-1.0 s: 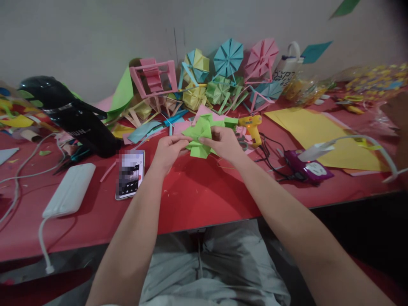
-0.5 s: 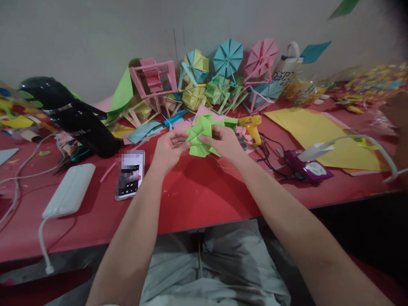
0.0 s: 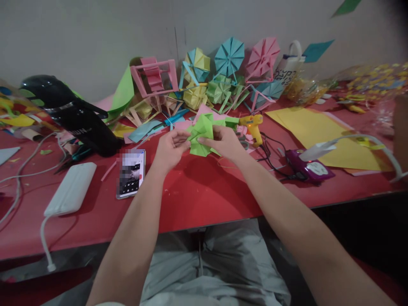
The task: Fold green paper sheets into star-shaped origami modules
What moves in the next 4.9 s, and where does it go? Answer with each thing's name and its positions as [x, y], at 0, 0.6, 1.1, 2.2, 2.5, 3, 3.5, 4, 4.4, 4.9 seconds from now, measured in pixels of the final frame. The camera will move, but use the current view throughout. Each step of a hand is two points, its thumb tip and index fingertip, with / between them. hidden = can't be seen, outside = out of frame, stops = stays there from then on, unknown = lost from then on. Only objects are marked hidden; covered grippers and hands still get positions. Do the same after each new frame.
left hand: [195, 144]/[189, 136] [196, 141]/[190, 137] [193, 141]/[187, 137] [186, 139]/[181, 136] [184, 139]/[180, 136] [184, 140]/[180, 136] [186, 138]/[189, 134] [194, 148]/[206, 144] [195, 147]/[207, 143] [198, 147]/[211, 140]
right hand: [195, 141]/[199, 137] [194, 141]/[198, 137] [194, 143]/[198, 137] [197, 144]/[208, 150] [197, 143]/[209, 150] [199, 141]/[208, 150] [205, 122]/[207, 137] [210, 140]/[206, 138] [209, 139]/[207, 135] [208, 132]/[209, 128]

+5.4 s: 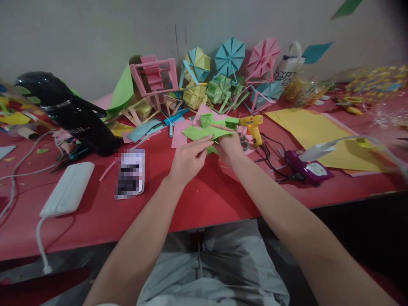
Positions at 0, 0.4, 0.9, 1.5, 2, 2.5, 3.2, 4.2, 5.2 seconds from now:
green folded origami star: [205, 133] [202, 133] [191, 127] [199, 133] [200, 134] [203, 134] [200, 132] stops
left hand: [202, 149]/[218, 144] [202, 148]/[217, 143] [180, 134]/[180, 126] [187, 140]/[188, 134] [189, 142]/[190, 136] [200, 140]/[194, 132] [190, 136]/[190, 131] [190, 135]/[185, 132] [191, 138]/[186, 134]
right hand: [212, 134]/[209, 127] [214, 131]/[216, 136] [205, 137]/[202, 127] [203, 127]/[210, 140] [197, 137]/[205, 144] [202, 125]/[211, 142] [203, 124]/[211, 142] [196, 134]/[206, 145] [196, 141]/[204, 145]

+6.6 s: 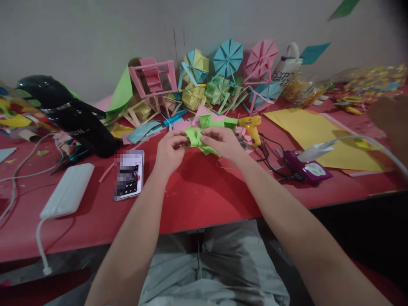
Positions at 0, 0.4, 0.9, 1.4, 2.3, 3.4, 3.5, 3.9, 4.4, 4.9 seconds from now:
left hand: [187, 145]/[191, 145] [194, 145]/[192, 141] [196, 144]/[193, 137] [191, 140]/[188, 136] [186, 137]/[178, 134] [200, 142]/[195, 138] [196, 137]/[192, 139] [192, 134]/[187, 141] [188, 134]/[185, 138] [185, 130]/[185, 135]
right hand: [196, 139]/[200, 140] [194, 141]/[202, 146] [195, 141]/[199, 144] [194, 145]/[190, 145] [195, 143]/[192, 135] [194, 139]/[196, 141] [194, 138]/[195, 141] [194, 138]/[194, 138] [194, 140]/[193, 138] [204, 139]/[198, 143]

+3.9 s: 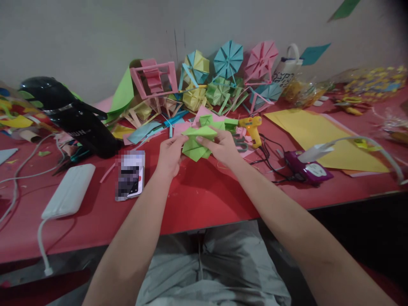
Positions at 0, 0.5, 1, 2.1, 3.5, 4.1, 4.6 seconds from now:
left hand: [193, 135]/[188, 142] [189, 135]/[186, 139] [186, 131]/[186, 135] [190, 140]/[193, 142] [199, 145]/[193, 146] [203, 146]/[192, 141] [199, 142]/[197, 136]
right hand: [195, 139]/[195, 139] [195, 141]/[194, 138] [204, 140]/[199, 144] [199, 142]/[198, 133] [199, 137]/[204, 142] [199, 137]/[202, 138] [200, 140]/[200, 142]

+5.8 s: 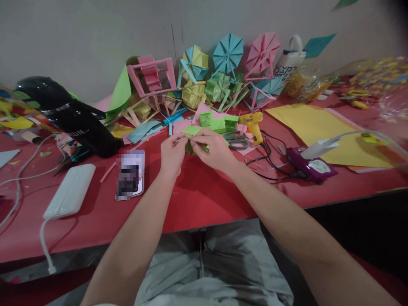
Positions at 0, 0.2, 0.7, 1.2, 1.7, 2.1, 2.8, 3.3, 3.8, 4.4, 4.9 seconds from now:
green folded origami star: [192, 137] [191, 137] [190, 138] [193, 140] [199, 148] [199, 146] [198, 143] [202, 140] [197, 136] [190, 139] [190, 138]
left hand: [188, 138]/[190, 135] [188, 137]/[190, 136] [187, 135]/[184, 137] [189, 135]/[187, 134] [204, 148]/[192, 124] [201, 151]/[201, 138] [197, 145]/[197, 139] [199, 142]/[193, 132] [193, 134]/[185, 132] [181, 129]/[178, 131] [192, 133]/[185, 132]
right hand: [193, 144]/[189, 150] [193, 143]/[187, 148] [188, 148]/[184, 146] [195, 137]/[191, 138] [195, 144]/[196, 148] [198, 139]/[200, 143] [201, 127]/[204, 140] [201, 132]/[206, 138] [202, 129]/[205, 134] [196, 139]/[201, 143] [196, 138]/[203, 143]

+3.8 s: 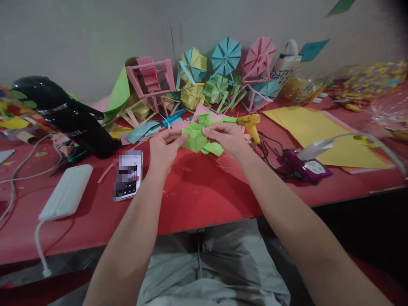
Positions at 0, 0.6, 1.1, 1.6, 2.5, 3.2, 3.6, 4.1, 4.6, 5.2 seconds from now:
left hand: [191, 135]/[184, 133] [180, 129]/[176, 132] [190, 134]/[184, 133] [193, 138]/[187, 140] [197, 143]/[192, 137] [192, 137]/[189, 141] [187, 130]/[185, 137] [184, 133]/[182, 143] [190, 133]/[186, 136] [196, 145]/[191, 143]
right hand: [200, 130]/[203, 135] [195, 140]/[199, 143] [195, 139]/[201, 143] [199, 140]/[204, 143] [190, 145]/[208, 147] [192, 145]/[206, 151] [190, 141]/[202, 148] [191, 144]/[206, 147] [193, 140]/[207, 146] [195, 143]/[193, 133]

